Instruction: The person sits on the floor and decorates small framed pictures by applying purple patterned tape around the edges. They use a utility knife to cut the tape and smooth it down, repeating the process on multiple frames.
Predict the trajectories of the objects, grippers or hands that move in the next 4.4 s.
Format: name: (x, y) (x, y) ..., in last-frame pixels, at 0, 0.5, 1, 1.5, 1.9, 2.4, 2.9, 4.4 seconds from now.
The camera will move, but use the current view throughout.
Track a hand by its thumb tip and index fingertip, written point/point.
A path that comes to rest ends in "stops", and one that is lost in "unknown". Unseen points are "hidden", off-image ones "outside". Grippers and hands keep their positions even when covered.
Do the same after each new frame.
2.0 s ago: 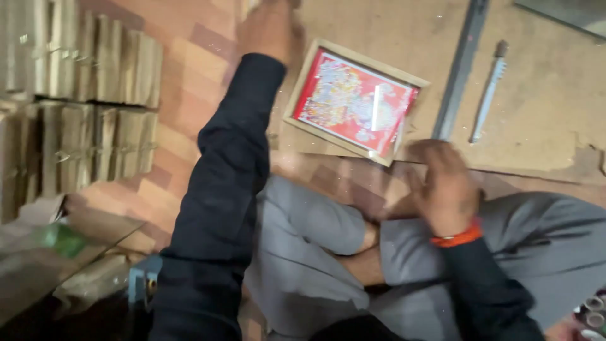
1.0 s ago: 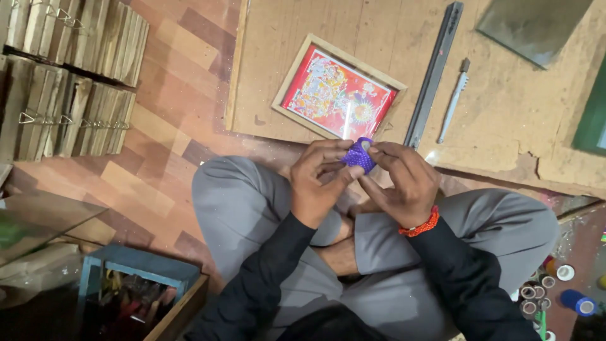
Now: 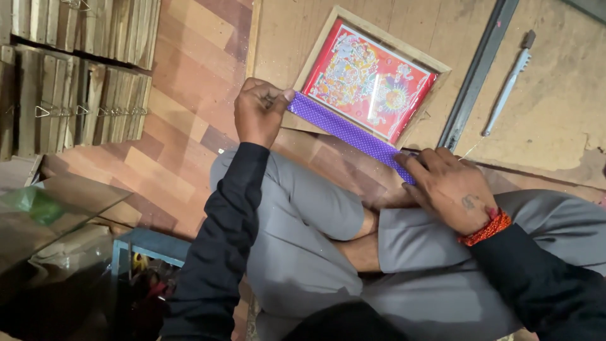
wood-framed red deity picture: (369, 79) (369, 79) (369, 79) (365, 76) (366, 77) (367, 77) (362, 99) (365, 99)
purple dotted tape roll: (409, 170) (410, 168) (415, 164) hidden hidden hidden hidden (385, 174)
left hand: (292, 92)/(285, 99) (292, 91)/(283, 96) (293, 90)/(282, 97) (287, 91)/(273, 79) (389, 212)/(393, 146) (301, 102)/(280, 57) (312, 147)/(307, 115) (282, 142)/(302, 114)
right hand: (408, 185)/(400, 156) (412, 185)/(396, 152) (410, 181)/(398, 149) (397, 145)/(388, 123) (416, 143)/(387, 121) (412, 141)/(386, 120) (395, 161)/(392, 135) (309, 182)/(312, 161)

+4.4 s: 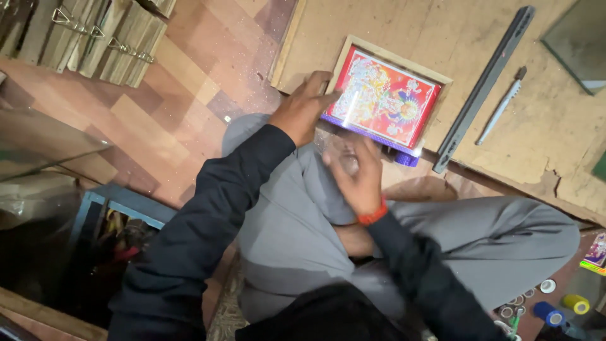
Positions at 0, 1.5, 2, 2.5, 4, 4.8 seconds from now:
wood-framed red deity picture: (385, 97) (404, 97) (385, 96) (390, 87) (394, 92) (394, 84)
purple dotted tape roll: (407, 158) (387, 15) (326, 39) (320, 45) (320, 53) (319, 57)
left hand: (311, 116)/(338, 93) (351, 31)/(367, 38) (348, 44)/(329, 25) (356, 69)/(321, 29) (349, 64)/(323, 27) (340, 65)/(333, 51)
right hand: (331, 158)/(341, 137) (437, 110)/(440, 90) (415, 107)/(421, 88) (421, 92)/(419, 42) (489, 112)/(507, 101) (500, 96)/(594, 88)

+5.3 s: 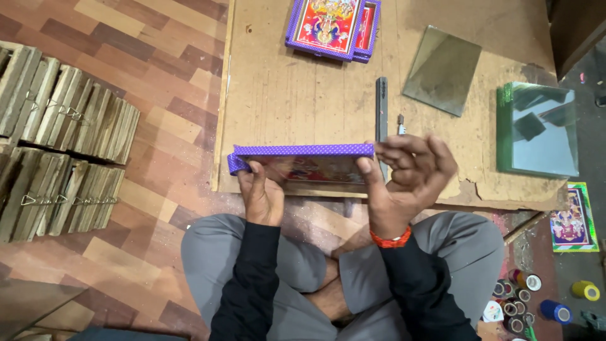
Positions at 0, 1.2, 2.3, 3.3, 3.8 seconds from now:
wood-framed red deity picture: (305, 163) (329, 162) (311, 149) (301, 151) (299, 146)
purple dotted tape roll: (237, 164) (322, 105) (236, 105) (245, 99) (237, 104)
left hand: (257, 164)/(250, 156) (305, 134)/(316, 115) (263, 113)/(260, 105) (269, 108)/(250, 79) (271, 117)/(236, 80)
right hand: (367, 159)/(419, 139) (326, 169)/(331, 153) (332, 156)/(341, 141) (334, 142)/(312, 95) (303, 118)/(312, 114)

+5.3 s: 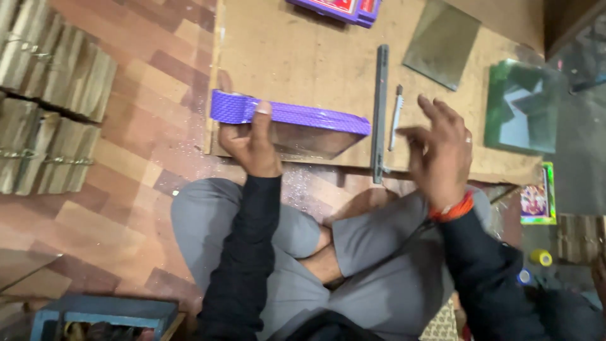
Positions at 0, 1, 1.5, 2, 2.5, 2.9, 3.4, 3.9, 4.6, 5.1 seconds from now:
wood-framed red deity picture: (311, 131) (316, 140) (314, 142) (314, 142) (315, 141) (314, 141) (322, 137) (311, 135) (308, 135) (292, 139)
purple dotted tape roll: (230, 107) (235, 124) (236, 124) (237, 124) (237, 123) (237, 124) (238, 118) (240, 119) (242, 117) (239, 128)
left hand: (269, 104)/(223, 77) (275, 122)/(229, 95) (273, 123)/(232, 95) (274, 123)/(234, 94) (274, 123)/(235, 96) (274, 123)/(233, 95) (276, 119)/(237, 94) (279, 116)/(230, 88) (277, 114)/(236, 89) (276, 126)/(232, 107)
right hand: (415, 140)/(405, 126) (440, 88)/(440, 79) (411, 55)/(423, 55) (370, 59)/(393, 47) (357, 61)/(387, 46) (384, 51)/(412, 30) (395, 98)/(382, 96) (333, 143)/(331, 121) (328, 148)/(322, 120) (298, 147)/(281, 120)

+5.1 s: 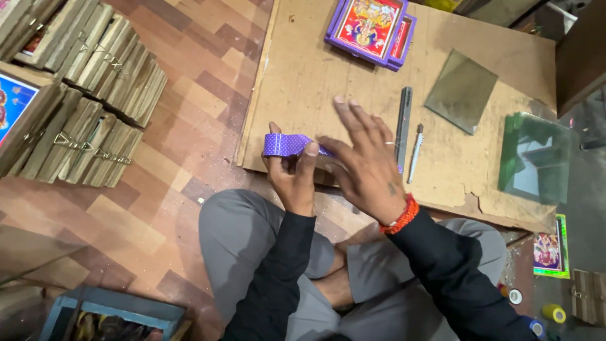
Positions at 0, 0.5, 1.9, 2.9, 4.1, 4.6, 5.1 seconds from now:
wood-framed red deity picture: (327, 159) (335, 162) (380, 188) (380, 185) (339, 205) (352, 214) (353, 219)
purple dotted tape roll: (278, 145) (277, 146) (319, 166) (318, 157) (269, 143) (285, 154) (287, 158)
left hand: (313, 146)/(273, 126) (311, 147)/(273, 127) (371, 193)/(313, 137) (369, 184)/(311, 131) (302, 154)/(270, 119) (317, 166)/(284, 130) (320, 176)/(286, 136)
right hand: (332, 167)/(322, 141) (344, 169)/(338, 150) (394, 202)/(408, 178) (393, 197)/(403, 180) (374, 217)/(378, 207) (387, 231)/(390, 220) (387, 234)/(390, 223)

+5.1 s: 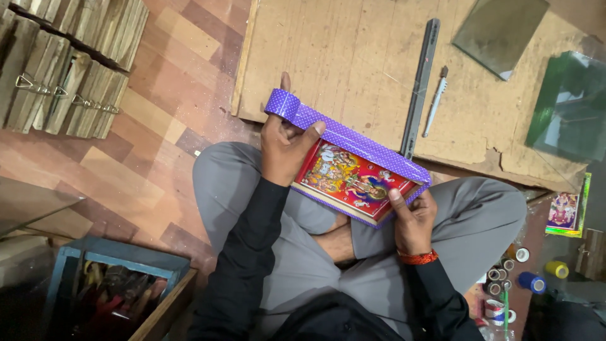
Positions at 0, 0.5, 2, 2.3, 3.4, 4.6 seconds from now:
wood-framed red deity picture: (357, 174) (353, 178) (367, 199) (346, 188) (340, 196) (366, 191)
purple dotted tape roll: (283, 104) (285, 112) (269, 141) (263, 143) (268, 151) (313, 112)
left hand: (321, 126)/(282, 78) (322, 126)/(285, 85) (305, 152)/(267, 112) (302, 153)/(266, 114) (304, 158)/(269, 130) (337, 133)/(316, 85)
right hand: (393, 191)/(398, 180) (420, 182)/(414, 165) (325, 190)/(320, 154) (375, 210)/(371, 173) (364, 205)/(361, 182) (390, 198)/(397, 183)

